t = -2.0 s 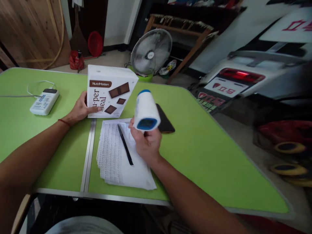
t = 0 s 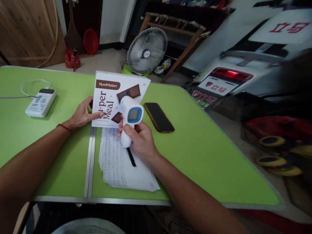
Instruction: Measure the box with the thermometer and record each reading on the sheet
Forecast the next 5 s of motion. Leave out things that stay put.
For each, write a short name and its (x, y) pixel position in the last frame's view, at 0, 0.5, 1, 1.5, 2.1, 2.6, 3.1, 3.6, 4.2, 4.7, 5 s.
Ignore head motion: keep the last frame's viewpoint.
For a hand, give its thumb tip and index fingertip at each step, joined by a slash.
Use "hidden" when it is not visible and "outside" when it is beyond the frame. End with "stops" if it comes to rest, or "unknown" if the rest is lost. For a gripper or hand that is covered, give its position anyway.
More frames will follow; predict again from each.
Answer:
white NutriMotion Super Meal box: (119, 101) (113, 94) stops
white and blue infrared thermometer: (130, 118) (137, 118) (135, 124) (129, 123) stops
black pen: (130, 153) (130, 153) (130, 153) (135, 129) (142, 135) (141, 134) (141, 135) (139, 135) (140, 135) (140, 135) (142, 134)
left hand: (105, 115)/(101, 103) (101, 109)/(96, 95) (91, 97)/(81, 81) (115, 139)/(114, 125) (111, 158)/(111, 131) (110, 147)/(110, 130) stops
right hand: (121, 126)/(122, 125) (128, 125)/(132, 121) (128, 130)/(133, 123) (133, 127)/(128, 117) (122, 133)/(119, 130) (122, 133)/(122, 136) (122, 135)/(122, 137) (120, 135)/(121, 137) (122, 135)/(122, 137) (122, 135)/(123, 137) (124, 134)/(124, 137)

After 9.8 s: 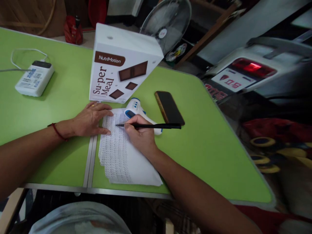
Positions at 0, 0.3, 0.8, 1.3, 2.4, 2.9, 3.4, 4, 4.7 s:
white NutriMotion Super Meal box: (122, 70) (122, 70) (122, 70) (122, 70) hidden (119, 60) (127, 83) (131, 84) (132, 83)
white and blue infrared thermometer: (137, 111) (137, 111) (137, 111) (137, 111) (138, 114) (156, 100) (157, 113) (150, 113) (144, 114)
black pen: (149, 125) (151, 125) (150, 126) (152, 125) (124, 141) stops
right hand: (126, 125)/(127, 128) (128, 125)/(128, 128) (127, 126)/(128, 129) (128, 125)/(129, 128) (137, 122)/(138, 112) (148, 115)/(154, 100) (144, 123)/(139, 115) (142, 122)/(132, 111) (135, 120)/(129, 118)

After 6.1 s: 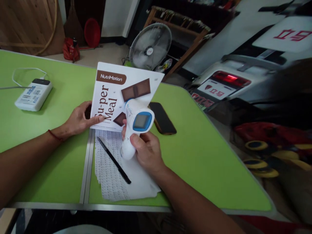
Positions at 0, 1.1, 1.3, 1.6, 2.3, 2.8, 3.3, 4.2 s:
white NutriMotion Super Meal box: (124, 98) (117, 92) stops
black pen: (114, 160) (114, 160) (123, 150) (134, 139) (143, 141) (139, 141) stops
left hand: (108, 119)/(104, 108) (103, 113)/(94, 96) unknown
right hand: (128, 134)/(124, 134) (106, 158)/(104, 147) (119, 145)/(108, 139) (131, 136)/(130, 129) (119, 137)/(119, 136) (118, 137)/(118, 139) stops

